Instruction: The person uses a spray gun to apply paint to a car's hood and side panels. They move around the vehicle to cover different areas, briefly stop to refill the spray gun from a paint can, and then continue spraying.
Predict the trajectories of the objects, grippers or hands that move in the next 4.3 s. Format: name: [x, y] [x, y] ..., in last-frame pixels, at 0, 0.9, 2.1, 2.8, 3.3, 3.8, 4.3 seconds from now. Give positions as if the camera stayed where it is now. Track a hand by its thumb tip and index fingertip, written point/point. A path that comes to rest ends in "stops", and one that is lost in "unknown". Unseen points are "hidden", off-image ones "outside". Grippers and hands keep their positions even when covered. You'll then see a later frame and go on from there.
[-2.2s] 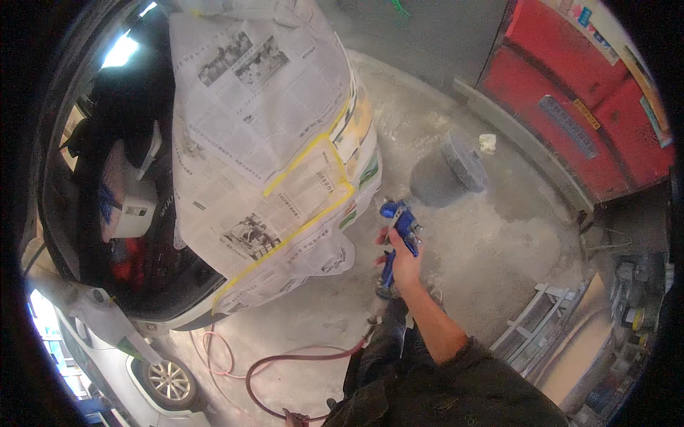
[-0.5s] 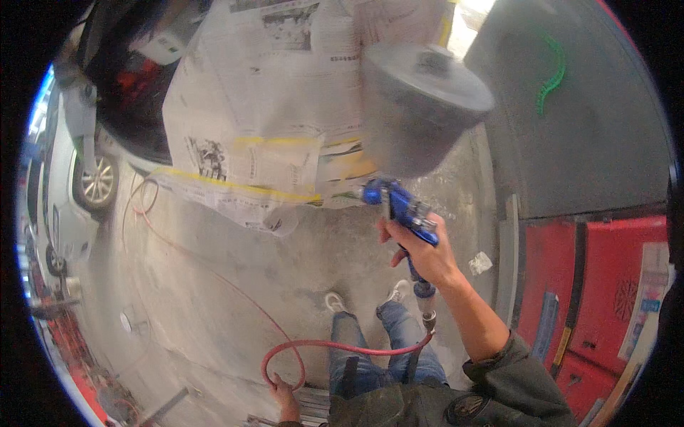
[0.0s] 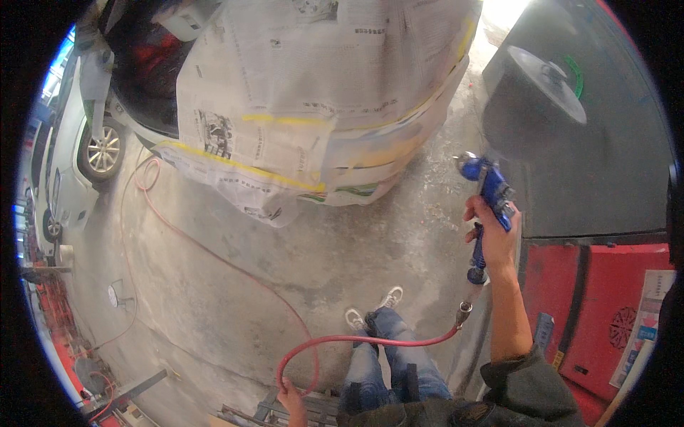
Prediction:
blue spray gun with gray cup: [491, 179] [442, 223] [359, 221] [395, 224] [414, 223] [358, 223] [401, 230]
red air hose: [315, 342] [302, 333] [289, 277] [298, 269] [302, 272] [288, 286] [307, 285]
left hand: [284, 379]/[292, 383] [272, 384]/[273, 383] [268, 325]/[271, 324] [271, 317]/[275, 320] [269, 317]/[270, 316] [259, 323]/[261, 323] [272, 314]/[274, 313]
right hand: [477, 196]/[472, 205] [423, 237]/[422, 238] [348, 231]/[346, 223] [382, 228]/[381, 225] [402, 227]/[401, 221] [346, 234]/[344, 228] [391, 240]/[389, 232]

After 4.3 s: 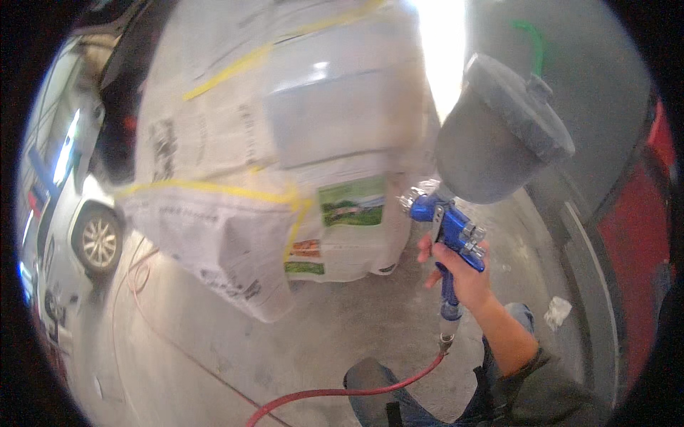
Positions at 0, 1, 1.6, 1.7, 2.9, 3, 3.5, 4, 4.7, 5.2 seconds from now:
blue spray gun with gray cup: [449, 217] [485, 129] [489, 108] [488, 114] [489, 95] [490, 99] [483, 82] [478, 59] [489, 35] [484, 29]
red air hose: [315, 393] [462, 314] [469, 313] [472, 322] [469, 306] [471, 324] [501, 370] [524, 283] [543, 313] [551, 392]
left hand: outside [456, 393]/[461, 401] [479, 403]/[479, 401] [475, 412]/[475, 407] [459, 397]/[462, 401] [449, 415]/[453, 419] outside [549, 386]/[557, 410] outside unknown
right hand: [439, 243]/[430, 236] [486, 143]/[486, 152] [492, 123]/[494, 131] [493, 132]/[496, 139] [494, 114]/[497, 121] [498, 121]/[498, 127] [499, 98]/[509, 106] [485, 69]/[490, 74] [502, 44]/[509, 49] [519, 38]/[494, 41]

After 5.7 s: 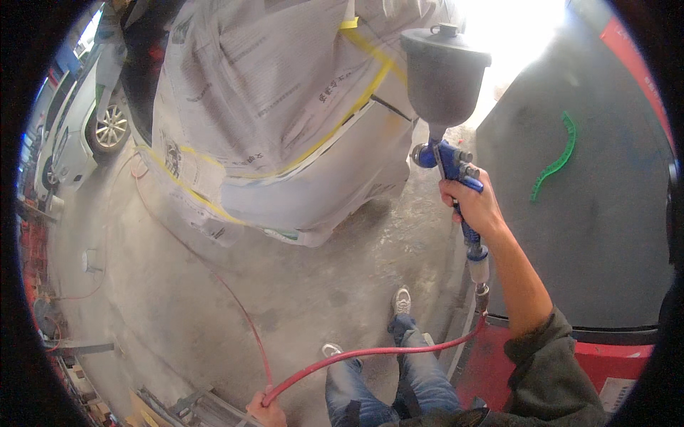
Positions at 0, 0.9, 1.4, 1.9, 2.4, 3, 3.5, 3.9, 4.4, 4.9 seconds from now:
blue spray gun with gray cup: [445, 156] [357, 182] [467, 125] [460, 131] [454, 138] [452, 131] [451, 141] [459, 144] [450, 132] [452, 143]
red air hose: [337, 358] [306, 376] [316, 370] [339, 363] [336, 328] [315, 368] [313, 331] [298, 353] [280, 383] [306, 339]
left hand: [268, 388]/[266, 407] [231, 394]/[238, 411] [241, 397]/[243, 399] [271, 400]/[268, 395] [285, 394]/[277, 396] [254, 399]/[249, 396] [277, 393]/[262, 389] [259, 397]/[248, 396] [235, 411]/[229, 412] [264, 396]/[252, 394]
right hand: [444, 183]/[450, 188] [364, 223]/[365, 212] [466, 146]/[460, 152] [459, 145]/[461, 154] [450, 147]/[444, 149] [451, 143]/[451, 150] [447, 149]/[442, 152] [456, 155]/[448, 156] [449, 146]/[446, 151] [447, 152]/[440, 155]

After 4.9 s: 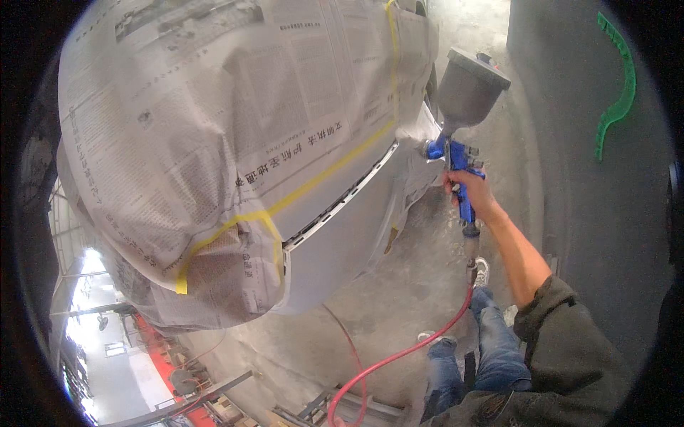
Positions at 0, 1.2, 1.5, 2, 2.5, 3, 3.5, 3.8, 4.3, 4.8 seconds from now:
blue spray gun with gray cup: [457, 153] [398, 361] [433, 378] [388, 347] [297, 340] [309, 347] [248, 335] [204, 326] [160, 330] [159, 347]
red air hose: [369, 370] [338, 409] [363, 403] [414, 410] [388, 408] [366, 398] [357, 389] [333, 391] [269, 363] [219, 387]
left hand: [335, 420]/[330, 417] outside outside outside outside outside outside outside [280, 388]/[288, 388] [187, 353]/[191, 351]
right hand: [453, 172]/[446, 178] [390, 370]/[388, 362] [421, 384]/[419, 374] [383, 356]/[387, 351] [301, 347]/[303, 345] [308, 348]/[313, 345] [255, 344]/[254, 334] [211, 336]/[211, 329] [165, 336]/[165, 332] [160, 346]/[163, 347]

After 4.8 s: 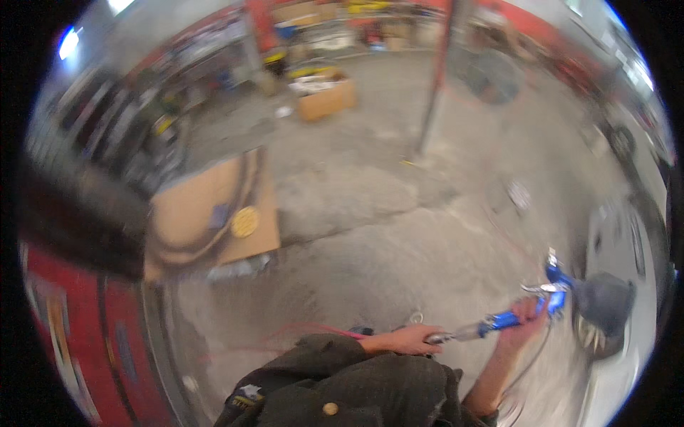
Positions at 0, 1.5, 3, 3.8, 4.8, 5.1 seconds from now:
blue spray gun with gray cup: [556, 291] [295, 57] [157, 263] [164, 406] outside outside
red air hose: [321, 330] [379, 260] [302, 385] outside [219, 361] [225, 382]
left hand: [440, 351]/[446, 338] [452, 238]/[443, 248] [254, 305]/[251, 303] [186, 392]/[185, 384] [219, 363]/[221, 355] [232, 386]/[230, 381]
right hand: [549, 301]/[536, 311] [302, 64]/[295, 68] [164, 266]/[160, 277] [161, 409]/[170, 413] outside outside

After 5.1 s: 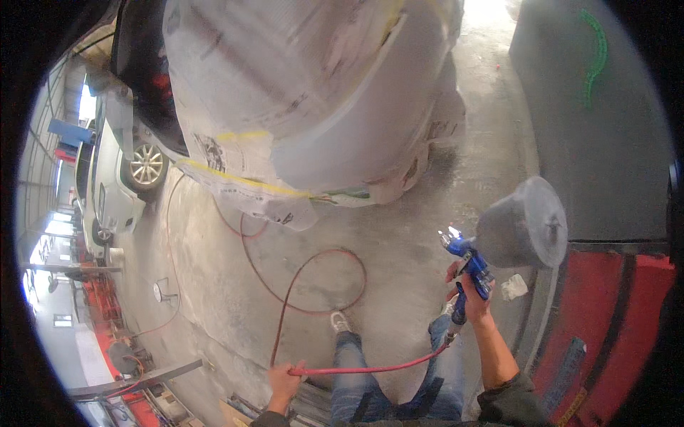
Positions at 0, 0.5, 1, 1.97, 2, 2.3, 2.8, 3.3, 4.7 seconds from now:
blue spray gun with gray cup: [476, 265] [378, 258] [334, 278] [241, 249] [241, 247] [240, 237] [258, 244] [305, 284] [357, 244]
red air hose: [321, 371] [292, 291] [248, 297] [202, 245] [203, 243] [204, 231] [193, 229] [201, 255] [272, 274]
left hand: [305, 365]/[294, 374] [266, 280]/[260, 292] [216, 273]/[223, 279] [154, 238]/[160, 238] [153, 237]/[159, 237] [153, 229]/[160, 230] [151, 233]/[150, 224] [155, 234]/[156, 241] [232, 276]/[233, 283]
right hand: [463, 274]/[456, 268] [366, 261]/[370, 248] [320, 281]/[328, 273] [225, 237]/[244, 230] [224, 235]/[244, 228] [222, 226]/[234, 218] [242, 235]/[246, 230] [286, 278]/[307, 273] [341, 249]/[345, 237]

